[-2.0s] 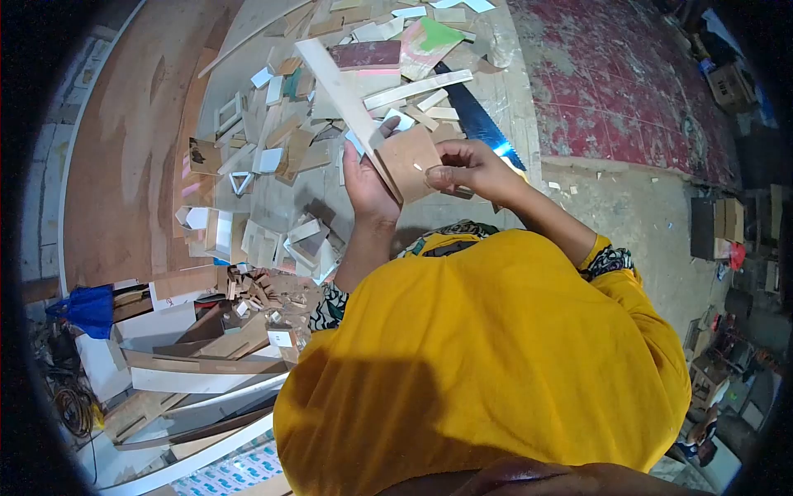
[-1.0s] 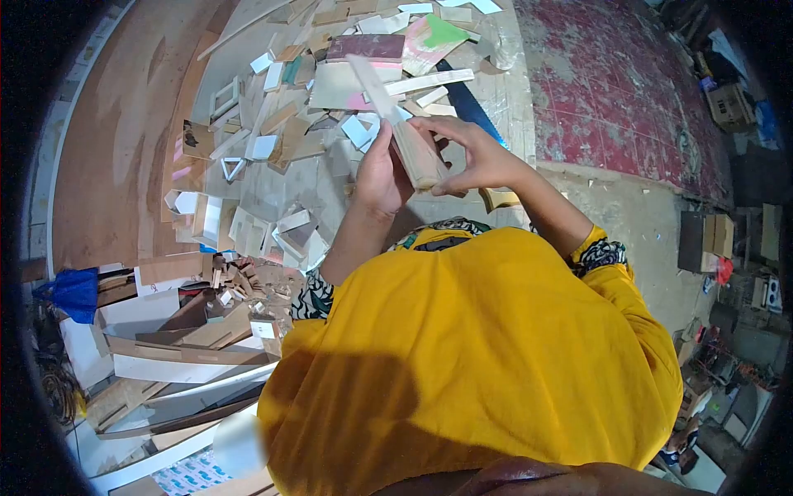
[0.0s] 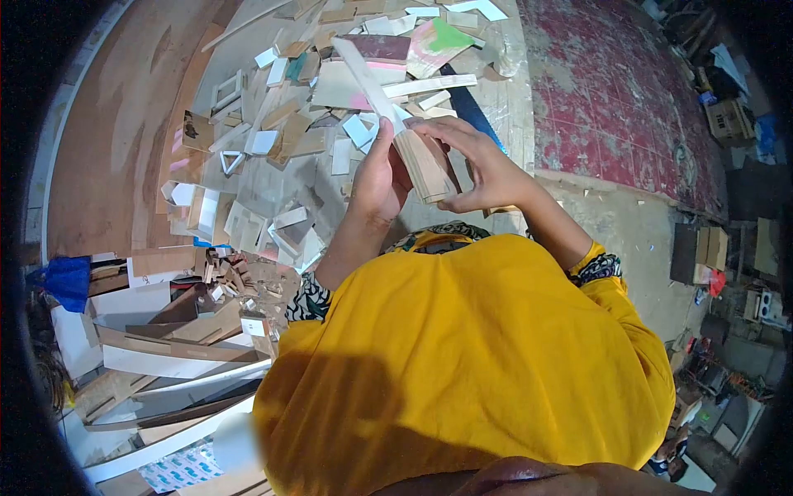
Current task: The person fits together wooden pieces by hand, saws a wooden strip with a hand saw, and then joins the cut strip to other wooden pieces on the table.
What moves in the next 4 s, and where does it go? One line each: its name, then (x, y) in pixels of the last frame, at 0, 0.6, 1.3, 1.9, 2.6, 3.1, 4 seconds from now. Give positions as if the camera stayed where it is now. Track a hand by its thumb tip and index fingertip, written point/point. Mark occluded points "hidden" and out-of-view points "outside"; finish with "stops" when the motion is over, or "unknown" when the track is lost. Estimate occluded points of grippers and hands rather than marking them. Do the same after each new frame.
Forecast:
long pale wooden strip: (382, 105) (384, 103) (382, 99) (380, 96) (395, 79) (408, 58) outside
square brown plywood block: (424, 165) (417, 167) (414, 170) (410, 173) (432, 173) (440, 163) (456, 54)
left hand: (376, 121)/(421, 121) (373, 123)/(425, 125) (367, 126)/(416, 119) (368, 129)/(417, 115) (437, 206)/(444, 151) (450, 188)/(463, 141) (452, 95)/(419, 27)
right hand: (447, 205)/(419, 131) (437, 204)/(414, 131) (431, 205)/(411, 133) (430, 203)/(408, 139) (442, 184)/(426, 148) (436, 178)/(430, 150) (462, 10)/(427, 13)

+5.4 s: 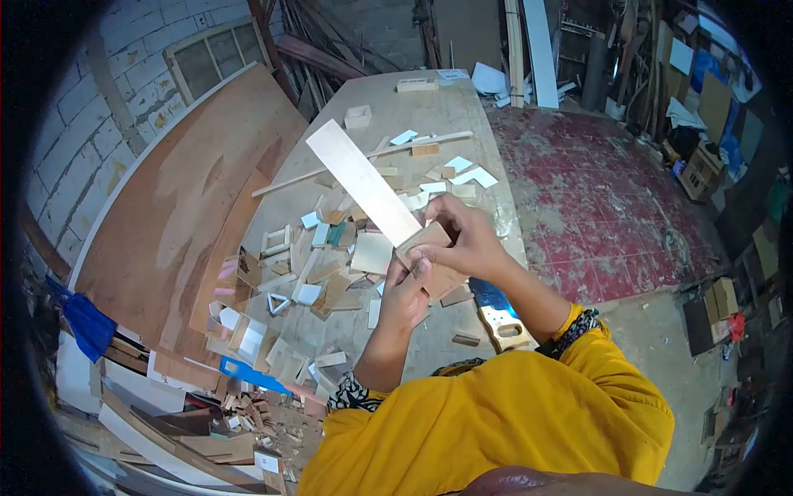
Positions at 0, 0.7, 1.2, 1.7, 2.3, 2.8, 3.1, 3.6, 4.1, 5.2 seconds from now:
long pale wooden strip: (375, 196) (393, 154) (431, 116) (464, 128) (383, 174) (381, 213) (381, 205) (437, 195) (453, 194) (441, 281)
square brown plywood block: (430, 257) (435, 227) (477, 206) (502, 208) (415, 244) (408, 288) (409, 283) (471, 277) (475, 280) (436, 336)
left hand: (422, 259)/(421, 229) (420, 213)/(430, 189) (468, 192)/(469, 167) (493, 191)/(491, 164) (402, 217)/(421, 204) (395, 256)/(424, 242) (397, 258)/(427, 241) (401, 238)/(478, 223) (474, 271)/(483, 244) (429, 322)/(437, 315)
right hand: (420, 254)/(430, 227) (455, 269)/(437, 219) (489, 253)/(481, 208) (511, 253)/(500, 218) (426, 284)/(409, 246) (413, 328)/(398, 294) (424, 322)/(405, 292) (475, 313)/(471, 280) (484, 318)/(481, 297) (451, 312)/(444, 315)

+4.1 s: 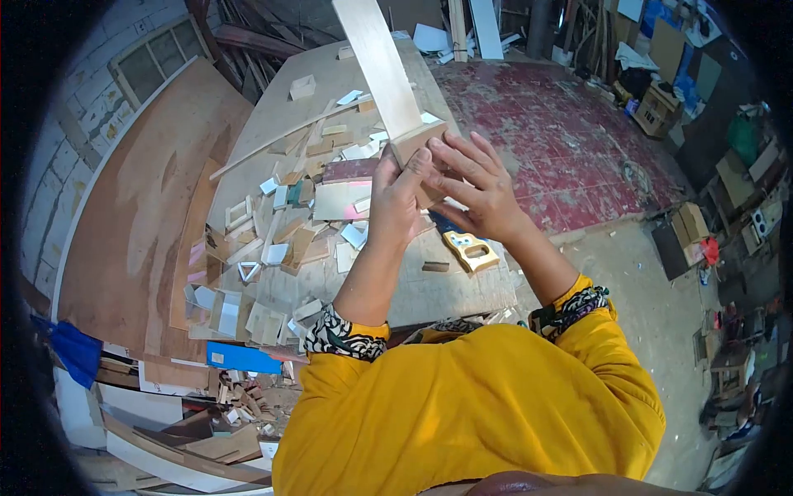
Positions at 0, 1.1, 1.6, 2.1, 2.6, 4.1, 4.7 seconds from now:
long pale wooden strip: (390, 89) (398, 198) (418, 188) (441, 253) (459, 280) (452, 286) (450, 289)
square brown plywood block: (423, 161) (403, 253) (416, 249) (430, 295) (432, 309) (402, 301) (397, 306)
left hand: (419, 148)/(425, 131) (393, 239)/(400, 234) (412, 247)/(413, 232) (424, 291)/(424, 294) (425, 311)/(425, 313) (396, 306)/(390, 298) (391, 303)/(380, 300)
right hand: (440, 202)/(431, 175) (412, 224)/(406, 231) (418, 247)/(418, 238) (434, 281)/(435, 283) (447, 295)/(448, 303) (419, 299)/(414, 288) (411, 297)/(410, 288)

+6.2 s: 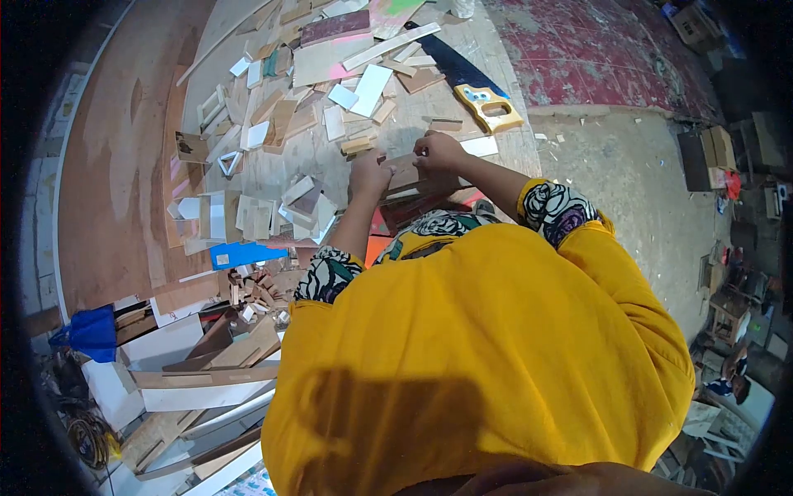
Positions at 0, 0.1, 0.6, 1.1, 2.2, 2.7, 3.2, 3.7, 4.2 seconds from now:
long pale wooden strip: (465, 149) (465, 149) (473, 148) (440, 157) (454, 153) (449, 153) stops
hand saw with yellow handle: (466, 78) (466, 78) (466, 78) (459, 76) (482, 245) (462, 238) (452, 266) (455, 261) (454, 244)
left hand: (394, 169)/(385, 155) (397, 167)/(389, 149) (409, 179)/(406, 164) stops
right hand: (417, 164)/(418, 153) (417, 164)/(419, 153) (430, 154)/(428, 142) (491, 121)/(490, 115) (502, 278)/(511, 277) (486, 273)/(489, 273) (462, 309)/(470, 314) (460, 305)/(470, 310) (460, 290)/(465, 291)

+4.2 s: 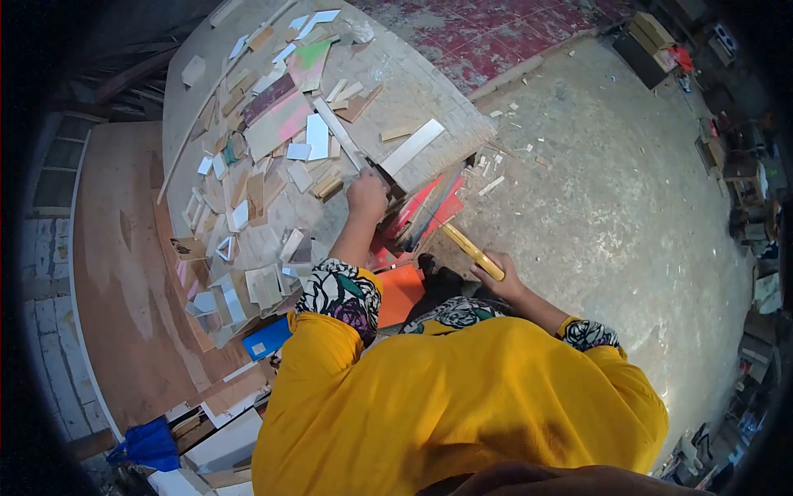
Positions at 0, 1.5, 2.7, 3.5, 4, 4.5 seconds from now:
long pale wooden strip: (401, 156) (398, 145) (395, 152) (440, 140) stops
square brown plywood block: (377, 181) (378, 178) (323, 193) stops
hand saw with yellow handle: (436, 219) (422, 185) (424, 184) (462, 190) (461, 191) (456, 188)
left hand: (381, 189)/(372, 182) (386, 186)/(372, 175) (351, 182)/(327, 164) (420, 162)/(413, 150) (418, 162)/(413, 148) (415, 157)/(412, 148)
right hand: (470, 268)/(477, 267) (460, 224)/(466, 227) (465, 218)/(466, 218) (489, 248)/(500, 249) (486, 254)/(494, 252) (482, 257)/(489, 253)

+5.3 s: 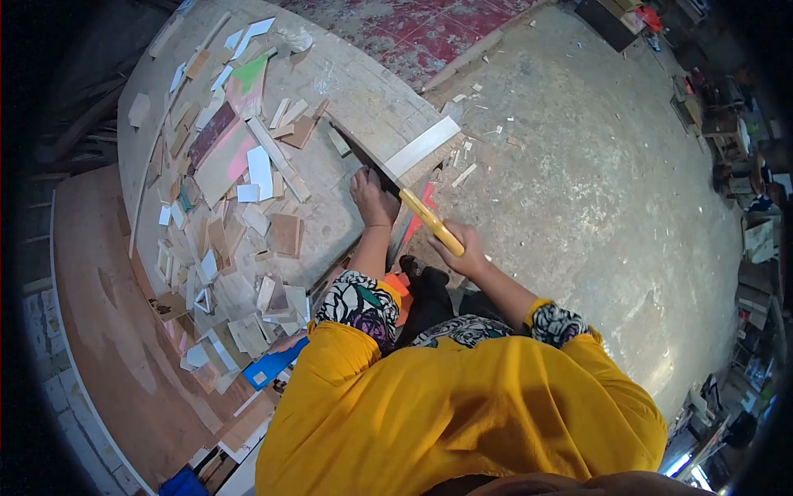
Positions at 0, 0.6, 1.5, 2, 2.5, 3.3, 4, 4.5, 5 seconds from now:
long pale wooden strip: (411, 154) (410, 153) (413, 152) (406, 149) (402, 161) (412, 150) (401, 170) stops
hand saw with yellow handle: (396, 185) (413, 199) (428, 212) (435, 162) (529, 218) (459, 210) (412, 179) (436, 203) (446, 206)
left hand: (382, 186)/(377, 170) (383, 184)/(376, 170) (386, 186)/(380, 171) (389, 180)/(378, 167) (392, 164)/(417, 152) (413, 159)/(404, 143) (395, 183)/(387, 167) (396, 178)/(384, 160) (394, 176)/(384, 159)
right hand: (432, 241)/(440, 237) (448, 260)/(457, 261) (464, 270)/(470, 267) (484, 226)/(486, 222) (553, 282)/(555, 286) (483, 279)/(494, 279) (447, 237)/(458, 239) (472, 265)/(477, 265) (480, 260)/(484, 261)

